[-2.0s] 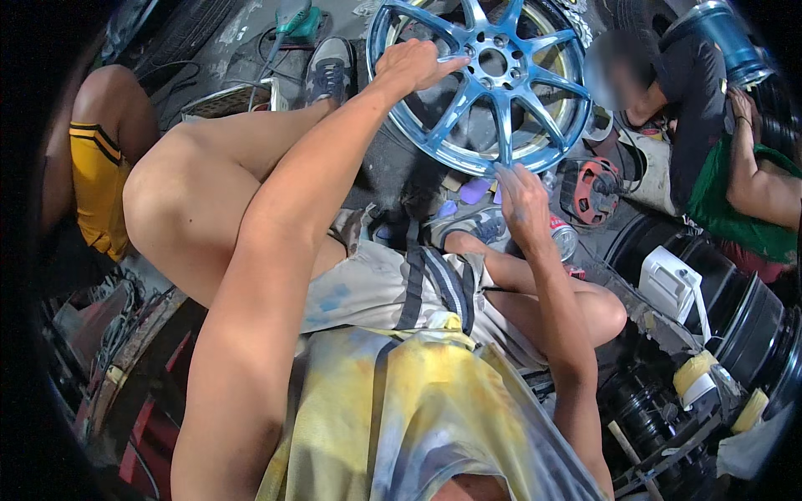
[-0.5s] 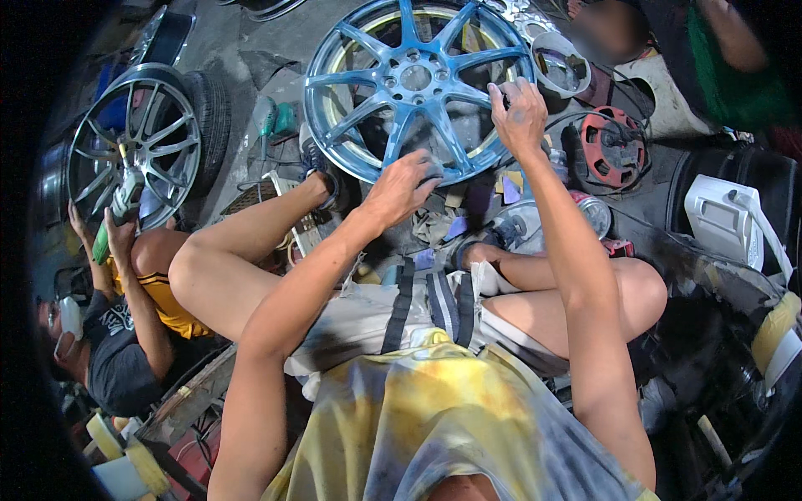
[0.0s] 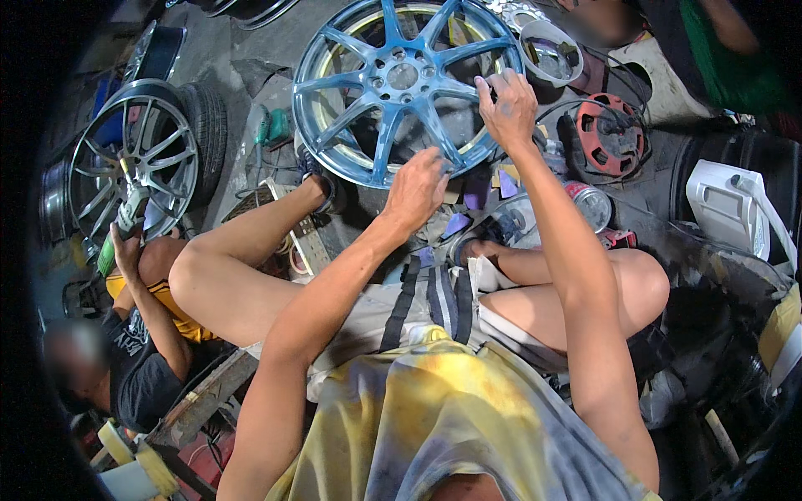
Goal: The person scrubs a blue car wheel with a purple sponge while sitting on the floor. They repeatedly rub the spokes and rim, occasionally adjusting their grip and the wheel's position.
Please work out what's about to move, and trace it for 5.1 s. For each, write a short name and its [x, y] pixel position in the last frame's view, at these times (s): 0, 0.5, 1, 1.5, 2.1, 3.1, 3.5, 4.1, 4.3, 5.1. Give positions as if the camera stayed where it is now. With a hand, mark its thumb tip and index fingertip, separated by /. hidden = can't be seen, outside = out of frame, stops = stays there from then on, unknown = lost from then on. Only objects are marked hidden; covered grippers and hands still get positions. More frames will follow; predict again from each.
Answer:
purple sanding sponge: [442, 164] [442, 162] [434, 162] [446, 167] [447, 167] [458, 161] [468, 154] [414, 121] [455, 166] [461, 140]
left hand: [446, 179]/[442, 169] [430, 181]/[437, 165] [441, 174]/[439, 165] [448, 181]/[452, 167] [450, 177]/[452, 163] [461, 173]/[464, 160] [459, 175]/[463, 159] [420, 133]/[419, 124] [453, 178]/[457, 166] [445, 158]/[451, 152]

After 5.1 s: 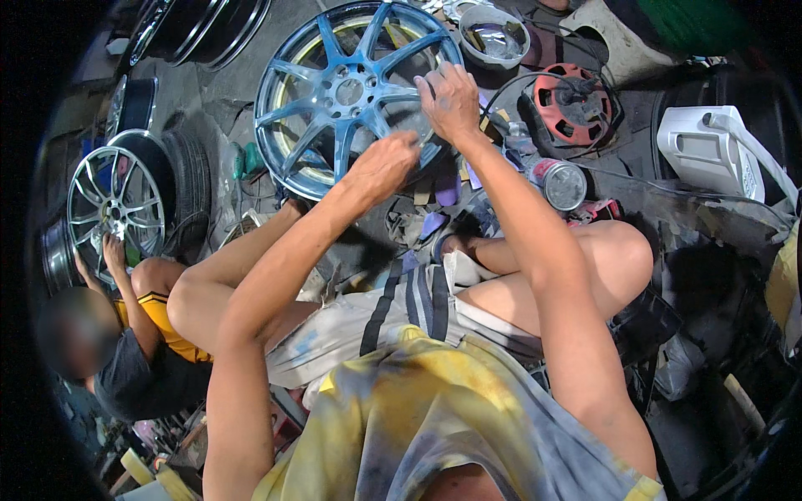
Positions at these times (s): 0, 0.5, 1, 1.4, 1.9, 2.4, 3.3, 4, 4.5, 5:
blue car wheel: [352, 95] [352, 95] [351, 96] [352, 97] [351, 96] [345, 118] stops
purple sanding sponge: [416, 142] [415, 146] [430, 141] [418, 143] [419, 148] [390, 140] [289, 122] [292, 142] [349, 164] [323, 189]
left hand: [403, 161]/[409, 155] [419, 165]/[411, 157] [413, 163]/[410, 161] [408, 168]/[409, 164] [408, 178]/[405, 171] [312, 209]/[309, 204] [281, 132]/[290, 133] [243, 147]/[260, 148] [268, 166]/[272, 153] [291, 186]/[298, 166]
right hand: [418, 81]/[429, 83] [418, 81]/[428, 83] [420, 83]/[431, 86] [418, 82]/[429, 84] [418, 83]/[429, 85] [450, 173]/[441, 162] [305, 147]/[310, 121] [307, 123]/[315, 101] [348, 162]/[342, 157] [324, 184]/[330, 171]

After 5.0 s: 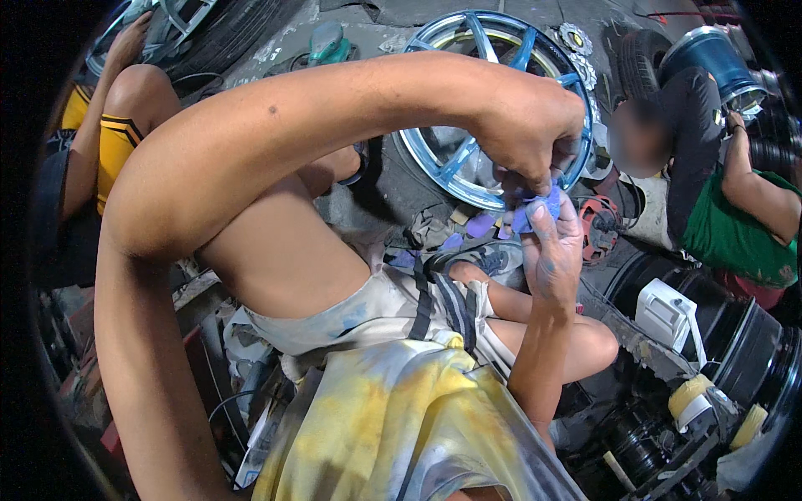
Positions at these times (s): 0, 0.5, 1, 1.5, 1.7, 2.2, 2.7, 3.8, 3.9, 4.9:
purple sanding sponge: [539, 208] [458, 185] [473, 194] [442, 168] [441, 165] [434, 182] [468, 223] [449, 235] [449, 234] [476, 234]
left hand: [541, 191]/[535, 171] [560, 166]/[550, 141] [554, 156]/[555, 128] [536, 140]/[544, 114] [535, 126]/[529, 101] [552, 117]/[524, 89] [495, 110]/[453, 80] [501, 121]/[465, 92] [500, 120]/[463, 91] [501, 113]/[454, 85]
right hand: [536, 202]/[528, 188] [455, 201]/[451, 189] [469, 213]/[464, 197] [442, 180]/[444, 178] [440, 176]/[445, 175] [428, 197]/[431, 187] [454, 228]/[459, 224] [454, 238]/[449, 234] [453, 236]/[449, 232] [503, 221]/[520, 216]

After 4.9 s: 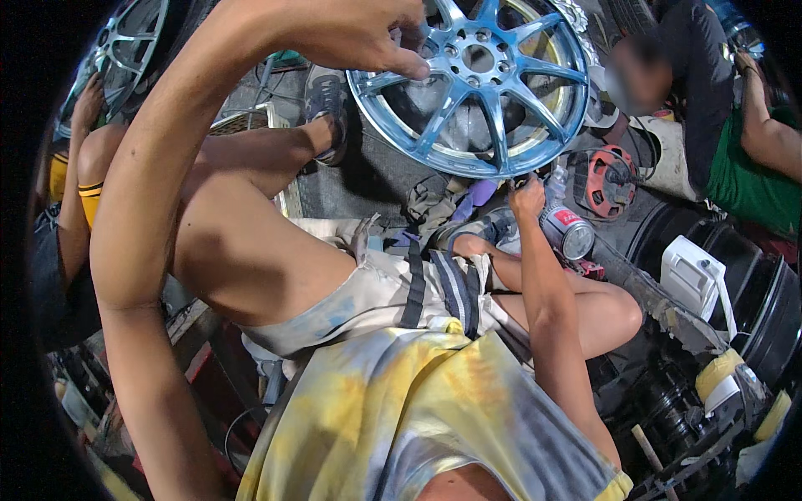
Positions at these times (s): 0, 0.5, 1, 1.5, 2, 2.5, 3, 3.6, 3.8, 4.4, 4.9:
blue-stained sandpaper piece: hidden [533, 180] [551, 176] [600, 183] [562, 182] [528, 193] hidden hidden hidden hidden hidden
light purple sanding sponge: hidden hidden hidden hidden hidden hidden hidden hidden hidden [436, 189] [454, 187]
left hand: [438, 69]/[385, 51] [447, 72]/[398, 47] [380, 63]/[362, 46] [454, 106]/[433, 79] [441, 92]/[407, 66] [397, 58]/[352, 48] [395, 134]/[391, 96] [387, 126]/[376, 94] [367, 145]/[351, 122] [379, 132]/[371, 112] [400, 208]/[385, 180]
right hand: [510, 183]/[527, 175] [529, 174]/[530, 171] [543, 172]/[551, 171] [598, 193]/[597, 175] [579, 184]/[575, 173] [514, 200]/[518, 187] [409, 242]/[405, 232] [427, 239]/[429, 232] [407, 240]/[403, 234] [424, 196]/[428, 184] [457, 199]/[452, 182]

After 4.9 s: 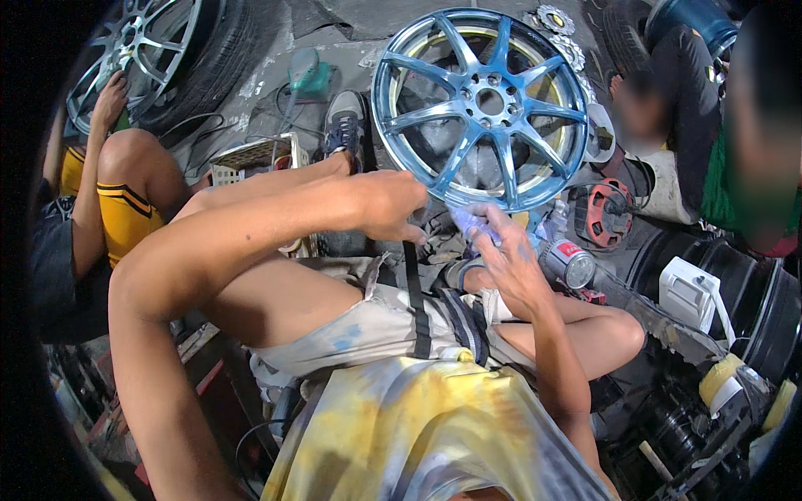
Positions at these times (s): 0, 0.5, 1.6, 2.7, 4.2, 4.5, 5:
light purple sanding sponge: [470, 222] [432, 250] [448, 177] [459, 168] [465, 181] [407, 127] [403, 134]
left hand: [420, 240]/[406, 214] [430, 253]/[406, 264] [392, 57]/[388, 75] [394, 57]/[391, 74] [376, 94]/[377, 109] [393, 48]/[390, 73] [397, 49]/[397, 76]
right hand: [473, 232]/[468, 217] [431, 266]/[441, 245] [443, 187]/[444, 185] [452, 191]/[450, 182] [461, 187]/[457, 172] [417, 147]/[400, 126] [392, 140]/[393, 130]

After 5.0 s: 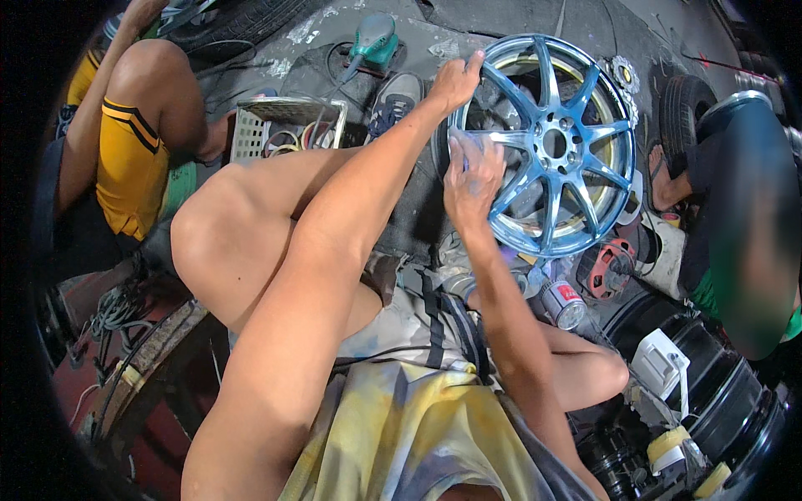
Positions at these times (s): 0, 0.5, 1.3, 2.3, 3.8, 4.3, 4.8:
light purple sanding sponge: [466, 147] [466, 151] [470, 139] [470, 142] [469, 146] [519, 197] [587, 224]
left hand: [482, 52]/[466, 76] [483, 52]/[468, 78] [483, 51]/[471, 76] [483, 52]/[469, 75] [450, 45]/[452, 73] [476, 40]/[461, 54] [460, 118]/[436, 132]
right hand: [453, 148]/[456, 138] [453, 152]/[454, 142] [484, 166]/[461, 139] [455, 145]/[457, 135] [464, 152]/[460, 136] [508, 189]/[518, 178] [583, 210]/[585, 204]

